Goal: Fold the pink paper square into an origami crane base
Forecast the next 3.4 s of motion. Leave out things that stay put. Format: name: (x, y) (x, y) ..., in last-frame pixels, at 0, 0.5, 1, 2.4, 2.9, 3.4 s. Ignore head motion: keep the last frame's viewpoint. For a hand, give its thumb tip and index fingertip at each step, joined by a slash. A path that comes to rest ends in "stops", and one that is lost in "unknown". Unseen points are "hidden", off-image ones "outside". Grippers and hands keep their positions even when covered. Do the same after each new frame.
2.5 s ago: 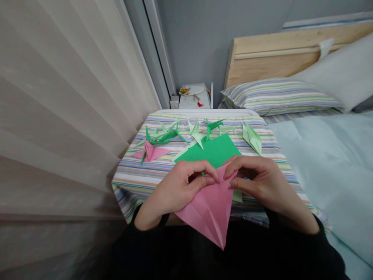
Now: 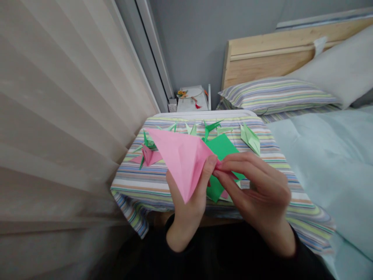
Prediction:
creased pink paper sheet: (185, 158) (188, 163) (188, 162) (192, 165) (185, 170) (186, 171)
left hand: (212, 155)/(208, 171) (212, 152)/(209, 165) (213, 150)/(210, 165) (220, 162)/(212, 160) unknown
right hand: (218, 169)/(217, 174) (220, 165)/(222, 173) (221, 164)/(225, 174) (229, 161)/(222, 165) (221, 169)/(225, 172) (223, 167)/(228, 173)

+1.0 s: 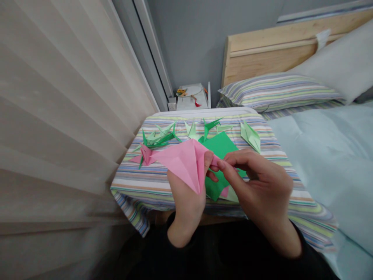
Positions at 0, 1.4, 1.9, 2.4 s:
creased pink paper sheet: (186, 161) (190, 164) (183, 170) (183, 171)
left hand: (212, 148)/(209, 164) (218, 161)/(211, 159) unknown
right hand: (220, 162)/(224, 173) (228, 160)/(221, 164) (219, 167)/(224, 171) (222, 165)/(226, 172)

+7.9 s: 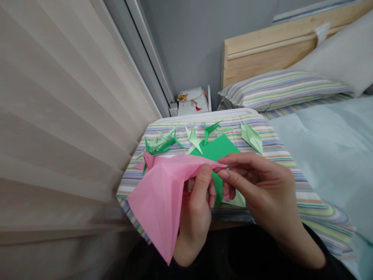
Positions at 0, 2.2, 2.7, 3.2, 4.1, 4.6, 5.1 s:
creased pink paper sheet: (164, 193) (172, 192) (167, 195) (165, 197) (161, 173) (170, 174) (184, 175)
right hand: (217, 172)/(218, 166) (226, 170)/(231, 172) (224, 172)/(229, 174) (225, 171)/(227, 175) (218, 171)/(220, 169) (221, 168)/(224, 176) (216, 168)/(221, 177)

